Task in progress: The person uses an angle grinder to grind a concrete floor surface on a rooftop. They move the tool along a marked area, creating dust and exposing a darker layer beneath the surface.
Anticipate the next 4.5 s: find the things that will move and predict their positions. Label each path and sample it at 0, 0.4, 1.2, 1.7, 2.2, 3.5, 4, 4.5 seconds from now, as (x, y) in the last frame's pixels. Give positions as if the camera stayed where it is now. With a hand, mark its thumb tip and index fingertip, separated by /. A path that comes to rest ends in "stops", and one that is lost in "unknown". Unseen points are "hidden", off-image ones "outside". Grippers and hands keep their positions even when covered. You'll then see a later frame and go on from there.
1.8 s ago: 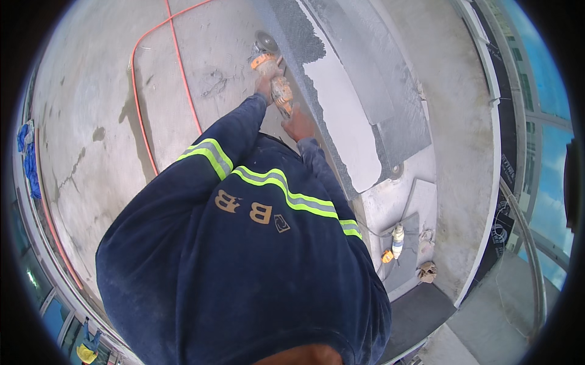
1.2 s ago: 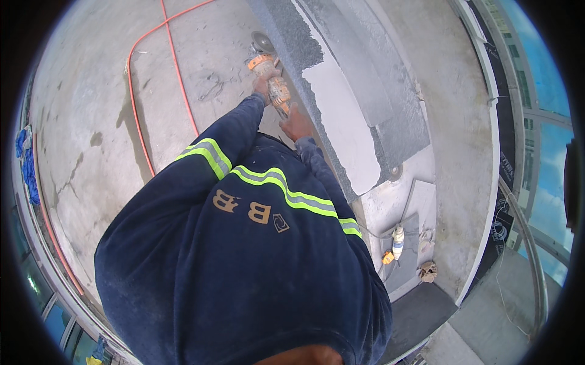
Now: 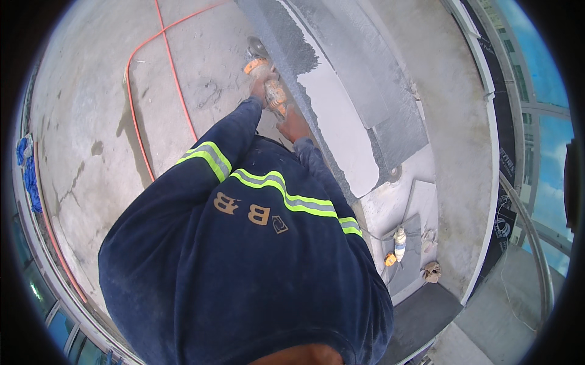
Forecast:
orange angle grinder with dark disc: (267, 79) (267, 88) (267, 85) (269, 87) (268, 89) (270, 91) (269, 86) (270, 92)
left hand: (270, 75)/(273, 75) (272, 84)/(271, 84) (270, 80)/(272, 79) (270, 81)/(273, 80) (271, 83)/(273, 82) (274, 86)/(273, 86) (272, 80)/(274, 80) (275, 88)/(274, 86)
right hand: (279, 125)/(291, 108) (280, 135)/(291, 120) (279, 131)/(291, 115) (281, 131)/(292, 118) (282, 134)/(293, 118) (280, 138)/(293, 120) (280, 132)/(292, 117) (280, 139)/(292, 123)

